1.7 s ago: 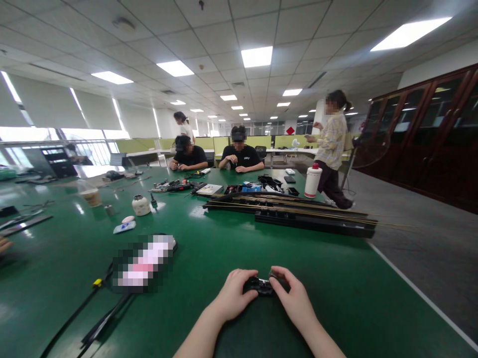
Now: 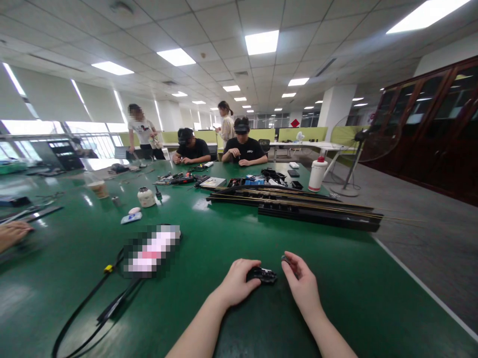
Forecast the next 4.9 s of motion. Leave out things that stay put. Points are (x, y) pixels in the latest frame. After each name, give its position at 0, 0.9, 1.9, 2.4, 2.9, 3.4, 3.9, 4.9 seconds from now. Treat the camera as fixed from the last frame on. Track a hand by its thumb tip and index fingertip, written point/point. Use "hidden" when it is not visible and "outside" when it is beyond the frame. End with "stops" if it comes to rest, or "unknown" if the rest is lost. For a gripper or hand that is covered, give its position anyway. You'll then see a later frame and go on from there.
small mouse scroll wheel: (285, 258) (276, 262) (263, 276) (264, 273) stops
right hand: (283, 262)/(284, 254) (275, 266)/(275, 259) (265, 283)/(261, 277) (269, 284)/(262, 279) (268, 283)/(261, 277) (270, 284)/(265, 264) (271, 282)/(266, 267) (270, 281)/(265, 271)

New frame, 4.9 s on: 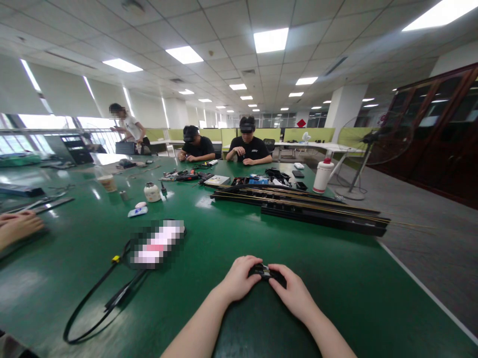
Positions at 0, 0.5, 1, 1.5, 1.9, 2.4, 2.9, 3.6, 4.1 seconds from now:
small mouse scroll wheel: (267, 268) (266, 268) (266, 267) (266, 268) (266, 269) (265, 270) (266, 270) (269, 269) (280, 258)
right hand: (272, 279)/(267, 269) (272, 278)/(266, 267) (272, 278)/(267, 266) (272, 277)/(267, 268) (269, 278)/(265, 272) (269, 279)/(266, 272) (269, 279)/(266, 273) (272, 273)/(269, 268) (280, 261)/(281, 254)

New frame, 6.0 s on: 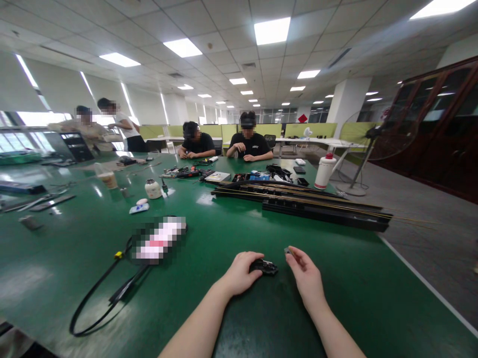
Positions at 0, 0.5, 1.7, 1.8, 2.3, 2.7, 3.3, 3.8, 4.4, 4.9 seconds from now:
small mouse scroll wheel: (287, 251) (273, 260) (268, 266) (268, 267) (266, 271) (266, 272) (265, 273) (265, 268) stops
right hand: (287, 254)/(288, 249) (274, 265)/(273, 258) (269, 275)/(265, 267) (269, 274)/(266, 267) (268, 278)/(265, 270) (267, 279)/(266, 271) (268, 279)/(265, 271) (267, 273)/(265, 266) stops

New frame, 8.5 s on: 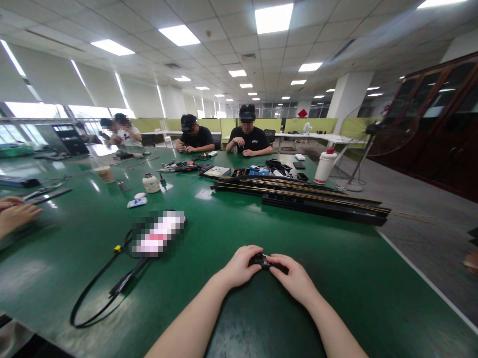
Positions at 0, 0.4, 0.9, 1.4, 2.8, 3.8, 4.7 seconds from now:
small mouse scroll wheel: (267, 259) (267, 258) (266, 260) (267, 261) (268, 260) (288, 246) (290, 245)
right hand: (272, 267)/(267, 260) (273, 266)/(268, 256) (271, 269)/(268, 257) (271, 272)/(268, 257) (270, 266)/(268, 261) (287, 249)/(289, 243) (292, 246)/(294, 242)

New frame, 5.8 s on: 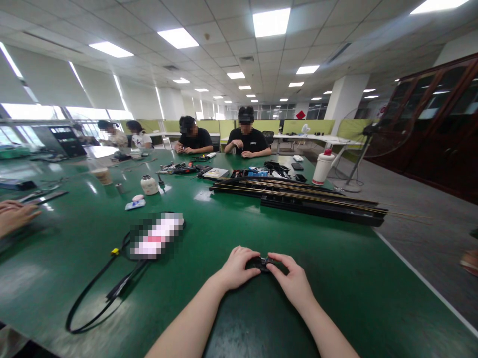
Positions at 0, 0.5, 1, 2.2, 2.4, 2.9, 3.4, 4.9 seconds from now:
small mouse scroll wheel: (267, 260) (264, 263) (267, 260) (266, 261) (266, 260) (265, 261) (265, 262) (282, 251)
right hand: (270, 264)/(268, 256) (266, 272)/(262, 265) (273, 274)/(266, 256) (271, 271)/(266, 258) (271, 271)/(266, 257) (268, 271)/(265, 260) (268, 273)/(265, 267) (282, 253)/(283, 247)

